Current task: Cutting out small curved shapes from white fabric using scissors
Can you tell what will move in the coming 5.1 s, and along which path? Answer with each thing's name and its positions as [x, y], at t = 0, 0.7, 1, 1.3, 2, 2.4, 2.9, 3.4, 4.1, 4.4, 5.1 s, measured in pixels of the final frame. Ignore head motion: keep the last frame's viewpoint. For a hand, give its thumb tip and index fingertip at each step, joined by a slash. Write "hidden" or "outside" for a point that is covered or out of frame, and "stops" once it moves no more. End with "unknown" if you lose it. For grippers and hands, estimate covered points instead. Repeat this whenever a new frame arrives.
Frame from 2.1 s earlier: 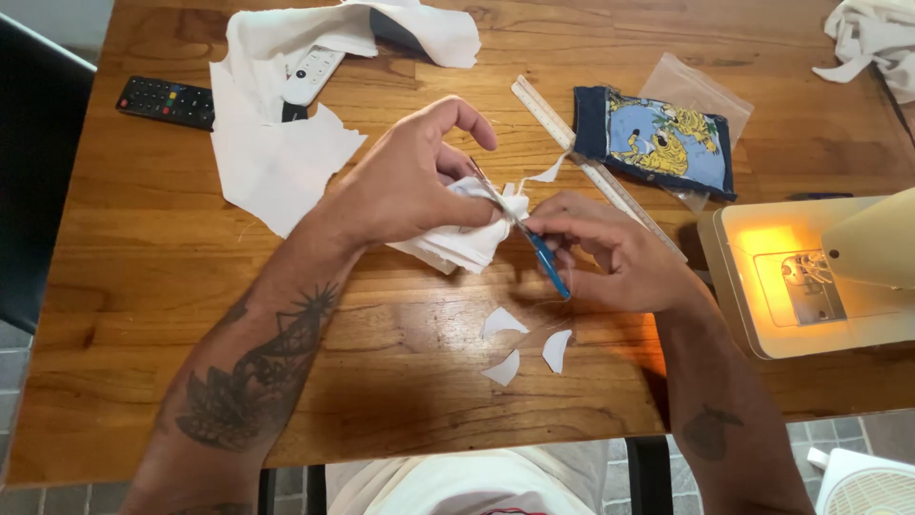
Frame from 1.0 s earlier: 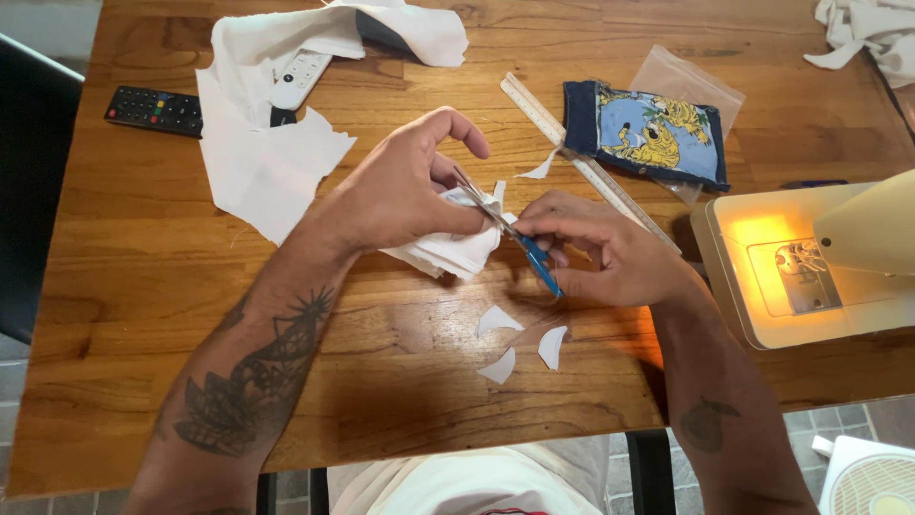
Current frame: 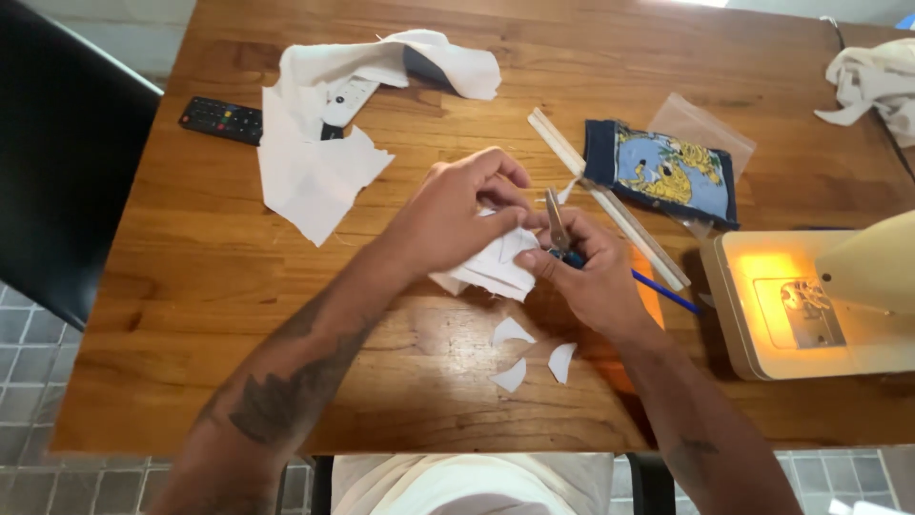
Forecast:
blue-handled scissors: [559, 237] [517, 181] [506, 206] [507, 210] [512, 227] [495, 253] [514, 300] [510, 310] [483, 263] [555, 196] [537, 211]
white fabric with pen-drawn curves: [496, 257] [441, 173] [460, 220] [467, 237] [430, 213] [425, 211] [433, 222] [442, 244] [452, 254] [481, 192] [438, 179]
left hand: [524, 222]/[527, 189] [462, 171]/[439, 213] [476, 230]/[478, 219] [470, 281]/[486, 239] [428, 230]/[433, 219] [429, 255]/[436, 206] [421, 269]/[437, 239] [411, 300]/[453, 242] [442, 320]/[454, 294] [443, 193]/[421, 215] [462, 205]/[454, 193]
right hand: [521, 255]/[536, 223] [469, 201]/[492, 172] [499, 231]/[491, 215] [483, 235]/[502, 242] [515, 244]/[485, 225] [512, 306]/[487, 266] [547, 335]/[505, 314] [551, 330]/[508, 314] [507, 318]/[479, 272] [559, 261]/[530, 212] [547, 276]/[523, 226]

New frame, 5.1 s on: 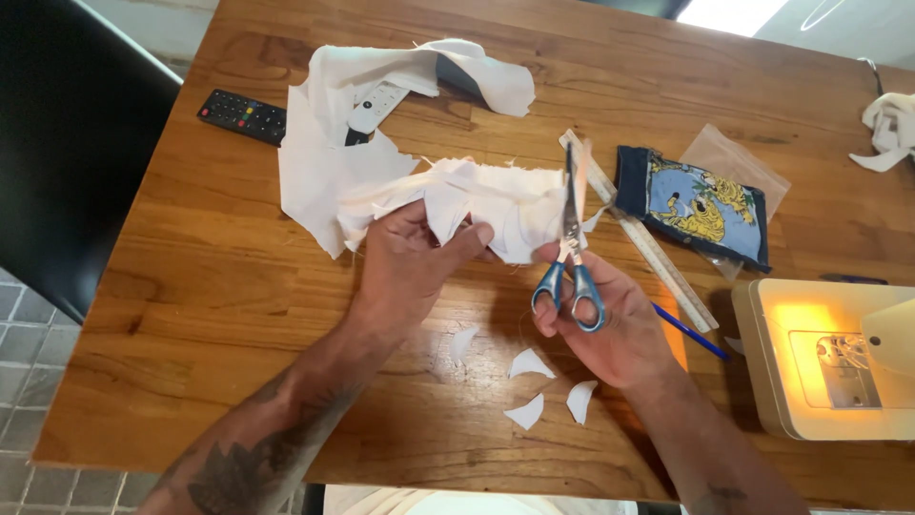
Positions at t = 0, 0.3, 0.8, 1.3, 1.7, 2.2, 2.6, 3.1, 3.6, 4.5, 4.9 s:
blue-handled scissors: [570, 243] [522, 311] [515, 302] [519, 296] [514, 295] [516, 297] [515, 296] [513, 294] [515, 289] [504, 305] [502, 306]
white fabric with pen-drawn curves: [469, 203] [457, 191] [449, 198] [454, 204] [453, 202] [452, 202] [452, 202] [458, 204] [463, 210] [495, 240] [484, 235]
left hand: [494, 233]/[486, 220] [462, 192]/[438, 170] [488, 221]/[461, 200] [494, 225]/[475, 193] [480, 233]/[453, 157] [482, 237]/[454, 159] [481, 234]/[452, 160] [502, 234]/[471, 189] [514, 242]/[485, 205] [479, 249]/[474, 217] [469, 247]/[464, 247]
right hand: [577, 314]/[552, 256] [535, 370]/[515, 312] [529, 364]/[499, 308] [540, 360]/[507, 308] [533, 354]/[515, 300] [537, 357]/[516, 300] [536, 351]/[516, 302] [530, 357]/[508, 306] [527, 352]/[505, 301] [519, 363]/[500, 311] [521, 354]/[500, 305]

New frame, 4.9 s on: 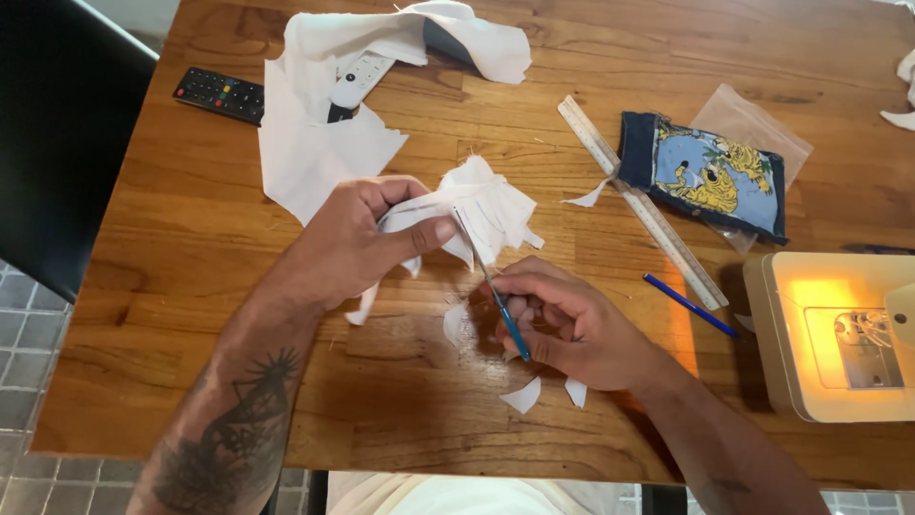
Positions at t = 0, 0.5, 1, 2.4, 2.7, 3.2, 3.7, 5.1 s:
blue-handled scissors: [492, 289] [489, 289] [491, 281] [492, 276] [491, 278] [485, 289] [512, 254] [537, 245]
white fabric with pen-drawn curves: [469, 215] [466, 212] [477, 217] [478, 220] [475, 221] [473, 225] [444, 195] [489, 220]
left hand: [453, 228]/[449, 228] [455, 226]/[456, 234] [471, 246]/[460, 262] [475, 245]/[464, 252] [476, 254]/[465, 261] [458, 241]/[445, 241] [437, 187]/[414, 153] [465, 214]/[475, 250]
right hand: [512, 339]/[490, 289] [513, 362]/[481, 303] [509, 354]/[481, 293] [503, 338]/[479, 286] [502, 340]/[482, 287] [496, 347]/[477, 293] [504, 306]/[502, 253] [548, 309]/[529, 260]

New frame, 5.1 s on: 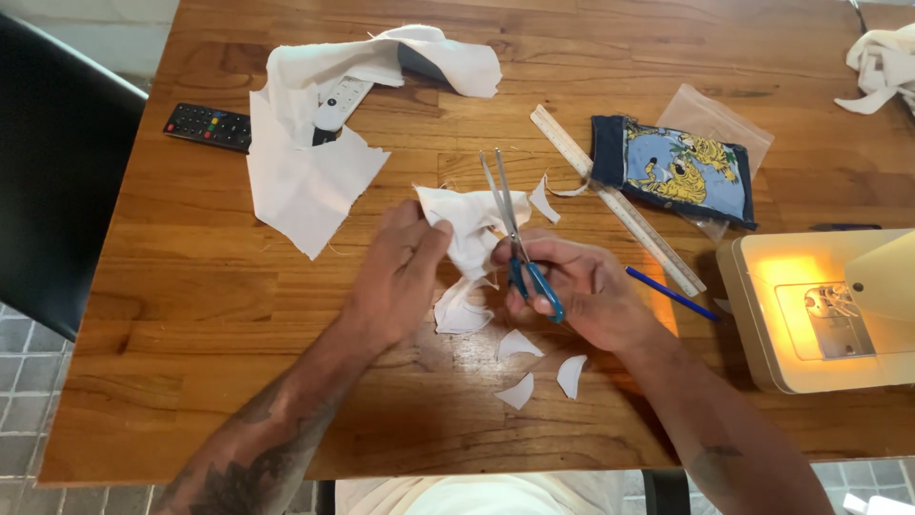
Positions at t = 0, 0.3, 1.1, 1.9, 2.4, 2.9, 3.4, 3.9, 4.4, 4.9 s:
blue-handled scissors: [516, 246] [505, 251] [517, 261] [518, 280] [554, 248] [517, 263] [504, 268] [502, 271] [501, 271] [512, 279]
white fabric with pen-drawn curves: [469, 226] [474, 232] [480, 256] [492, 255] [491, 270] [452, 259] [462, 265] [462, 262] [460, 267] [456, 274]
left hand: [445, 222]/[459, 256] [465, 244]/[497, 261] [455, 226]/[471, 220] [476, 251]/[462, 268] [485, 283]/[482, 262] [456, 251]/[452, 234] [472, 267]/[445, 218] [484, 270]/[447, 211] [469, 270]/[448, 213] [468, 267]/[441, 220]
right hand: [531, 306]/[510, 261] [521, 310]/[494, 259] [533, 325]/[507, 275] [531, 342]/[512, 286] [555, 317]/[543, 269] [538, 313]/[531, 252] [543, 304]/[518, 250] [534, 304]/[518, 253] [541, 304]/[510, 256] [543, 314]/[511, 277]

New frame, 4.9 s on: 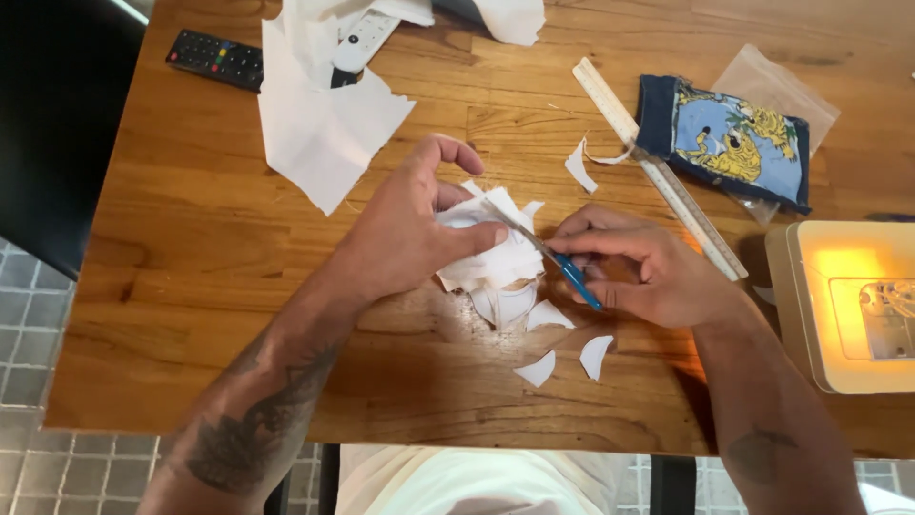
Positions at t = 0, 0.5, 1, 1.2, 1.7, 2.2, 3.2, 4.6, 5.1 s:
blue-handled scissors: [546, 252] [542, 264] [540, 273] [538, 281] [544, 275] [571, 226] [530, 240] [529, 240] [520, 241]
white fabric with pen-drawn curves: [489, 243] [490, 262] [481, 269] [482, 279] [481, 276] [489, 183] [457, 174] [456, 169] [449, 174]
left hand: [503, 236]/[476, 181] [505, 249]/[485, 188] [488, 258]/[476, 194] [490, 267]/[486, 201] [494, 260]/[494, 192] [521, 209]/[520, 248] [491, 184]/[481, 156] [508, 187]/[476, 184] [504, 182]/[467, 192]
right hand: [578, 292]/[545, 250] [575, 312]/[542, 266] [580, 311]/[542, 278] [577, 330]/[538, 288] [582, 322]/[547, 281] [581, 296]/[566, 234] [538, 304]/[525, 253] [532, 301]/[521, 247] [522, 301]/[510, 246]

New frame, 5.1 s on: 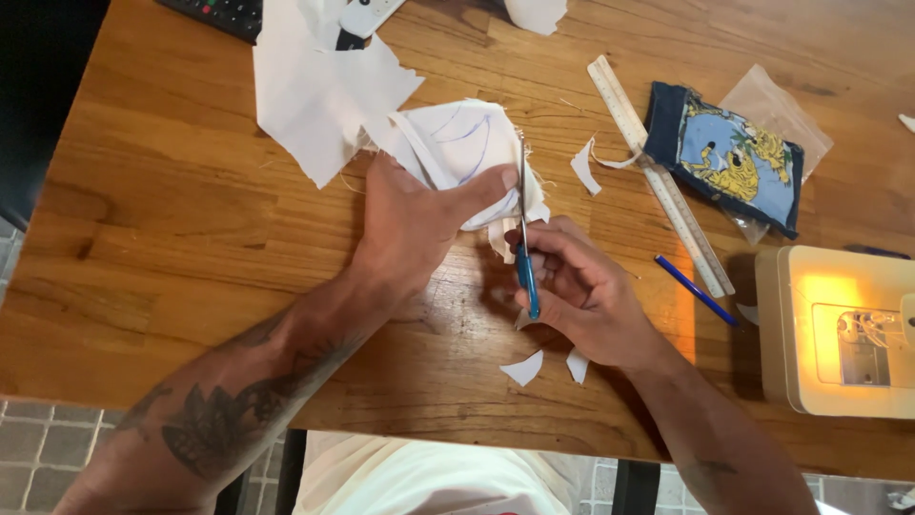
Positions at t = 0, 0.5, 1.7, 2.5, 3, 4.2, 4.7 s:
blue-handled scissors: [523, 236] [522, 231] [523, 225] [549, 218] [546, 207] [516, 204] [518, 205]
white fabric with pen-drawn curves: [460, 157] [458, 156] [454, 160] [458, 148] [455, 134] [452, 145] [449, 143]
left hand: [517, 172]/[478, 179] [531, 187]/[468, 143] [517, 200]/[460, 122] [500, 190]/[446, 121] [505, 176]/[456, 103] [510, 194]/[479, 126] [509, 185]/[475, 114]
right hand: [518, 298]/[512, 240] [525, 285]/[526, 231] [530, 280]/[523, 229] [541, 274]/[531, 220] [541, 268]/[561, 201] [512, 263]/[534, 198] [520, 257]/[533, 199]

